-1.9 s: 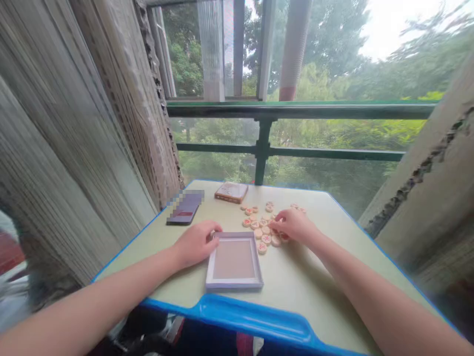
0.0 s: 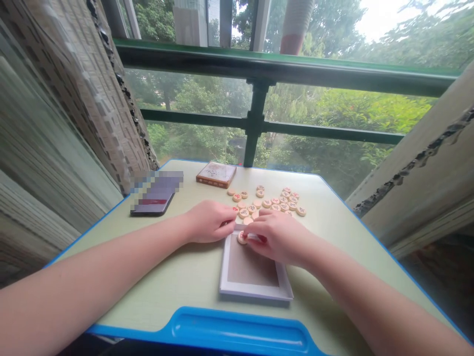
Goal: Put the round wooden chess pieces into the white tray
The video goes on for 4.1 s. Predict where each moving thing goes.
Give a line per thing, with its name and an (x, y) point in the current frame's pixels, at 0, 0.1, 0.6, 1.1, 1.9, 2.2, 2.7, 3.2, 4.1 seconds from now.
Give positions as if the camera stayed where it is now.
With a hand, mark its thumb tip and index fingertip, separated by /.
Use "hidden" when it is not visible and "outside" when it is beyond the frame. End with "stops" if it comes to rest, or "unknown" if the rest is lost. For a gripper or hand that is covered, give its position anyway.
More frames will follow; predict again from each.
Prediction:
round wooden chess piece with red character: (242, 237) (239, 239) (237, 237) (236, 237) (233, 234) stops
right hand: (250, 239)/(250, 242) (248, 238)/(248, 242) (246, 235)/(244, 239) (247, 236)/(244, 240) (248, 233)/(243, 238) (248, 235)/(241, 236) (249, 230)/(249, 236) (252, 228)/(251, 234) (262, 212)/(260, 218)

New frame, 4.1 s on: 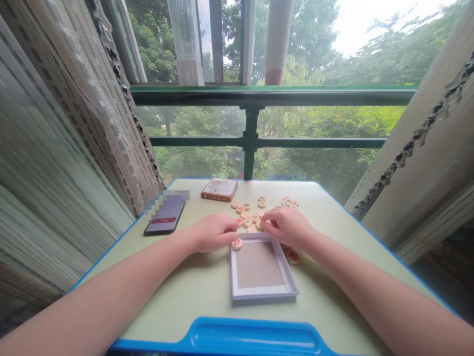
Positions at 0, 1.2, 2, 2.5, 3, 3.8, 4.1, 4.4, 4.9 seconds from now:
left hand: (237, 235)/(228, 237) (240, 241)/(237, 237) stops
right hand: (264, 222)/(263, 227) (273, 215)/(274, 221) (264, 223)/(262, 223) (265, 221)/(267, 226) (261, 223)/(261, 223) (265, 220)/(268, 228) (267, 220)/(270, 231) (269, 219)/(270, 227) (258, 223)/(256, 224)

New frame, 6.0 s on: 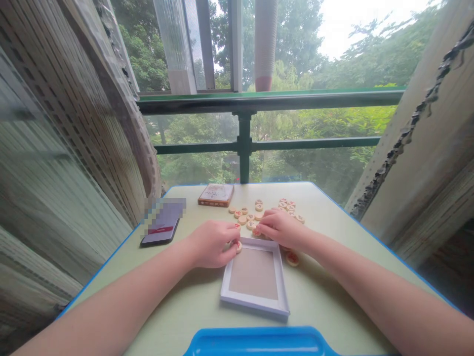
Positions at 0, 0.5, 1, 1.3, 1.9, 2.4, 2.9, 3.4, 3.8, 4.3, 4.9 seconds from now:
round wooden chess piece with red character: (238, 247) (238, 246) (237, 246) (238, 247) (236, 247) (238, 239) (243, 241) (247, 251) (248, 250) (250, 253) (252, 250)
left hand: (237, 245)/(235, 246) (237, 244)/(234, 246) (238, 244)/(234, 246) (237, 243)/(234, 245) (239, 254)/(232, 248) (239, 244)/(236, 238) (241, 240)/(235, 234) (230, 231)/(234, 229) (234, 235)/(243, 236) (233, 236)/(241, 235) (239, 221)/(245, 215)
right hand: (257, 225)/(262, 236) (256, 223)/(261, 233) (257, 226)/(262, 237) (258, 226)/(253, 228) (267, 214)/(259, 216) (253, 240)/(249, 237) (245, 238)/(247, 250) (249, 251)/(243, 251) (254, 251)/(254, 255) (254, 254)/(256, 255) (255, 251)/(255, 249)

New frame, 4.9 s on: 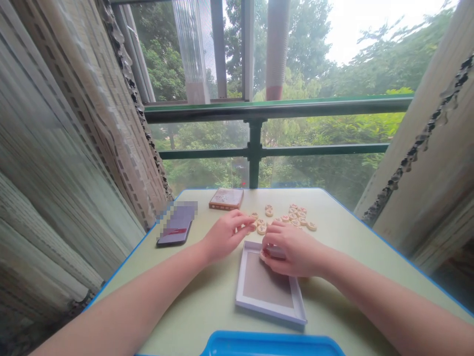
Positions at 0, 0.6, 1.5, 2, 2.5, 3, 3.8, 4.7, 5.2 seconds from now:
round wooden chess piece with red character: (248, 228) (253, 245) (250, 244) (253, 247) (254, 249) (253, 251) (250, 248) (249, 247) (246, 254)
left hand: (252, 226)/(257, 220) (255, 252)/(254, 247) (251, 248)/(251, 246) (254, 254)/(252, 247) (254, 252)/(255, 245) (256, 254)/(249, 249) (255, 252)/(259, 252) (252, 253)/(254, 251) (245, 239)/(245, 247)

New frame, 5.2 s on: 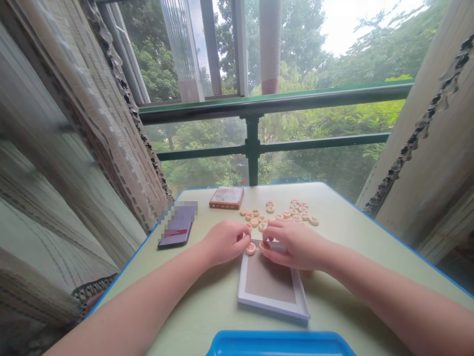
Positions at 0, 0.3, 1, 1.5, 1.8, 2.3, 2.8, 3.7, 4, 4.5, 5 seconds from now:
round wooden chess piece with red character: (264, 245) (254, 248) (250, 242) (259, 233) (256, 231) (251, 249) stops
left hand: (247, 237)/(247, 245) (244, 238)/(240, 246) (244, 235)/(245, 244) (258, 232)/(255, 238) (253, 229)/(252, 238) (247, 225)/(243, 237) (248, 225)/(243, 238) (247, 225)/(243, 237) (247, 225)/(242, 237) (245, 226)/(237, 239) (247, 228)/(237, 240)
right hand: (266, 248)/(268, 247) (254, 252)/(261, 247) (250, 250)/(252, 242) (257, 236)/(260, 231) (258, 238)/(256, 231) (252, 255)/(254, 250) (257, 254)/(253, 250) (255, 253)/(254, 247) stops

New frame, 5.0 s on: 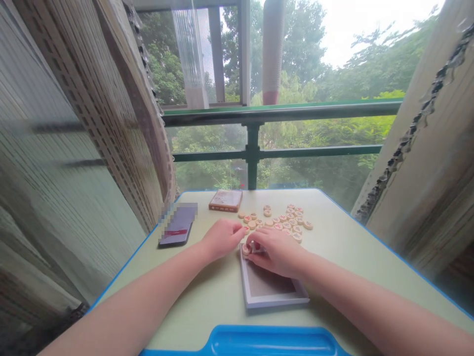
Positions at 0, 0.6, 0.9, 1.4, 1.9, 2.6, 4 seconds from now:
round wooden chess piece with red character: (247, 249) (253, 250) (253, 253) (254, 260) (246, 253) stops
right hand: (249, 254)/(251, 250) (253, 251)/(253, 248) (253, 255)/(251, 251) (258, 261)/(263, 260) (247, 254)/(252, 252) (253, 253)/(252, 249) (272, 227)/(267, 231)

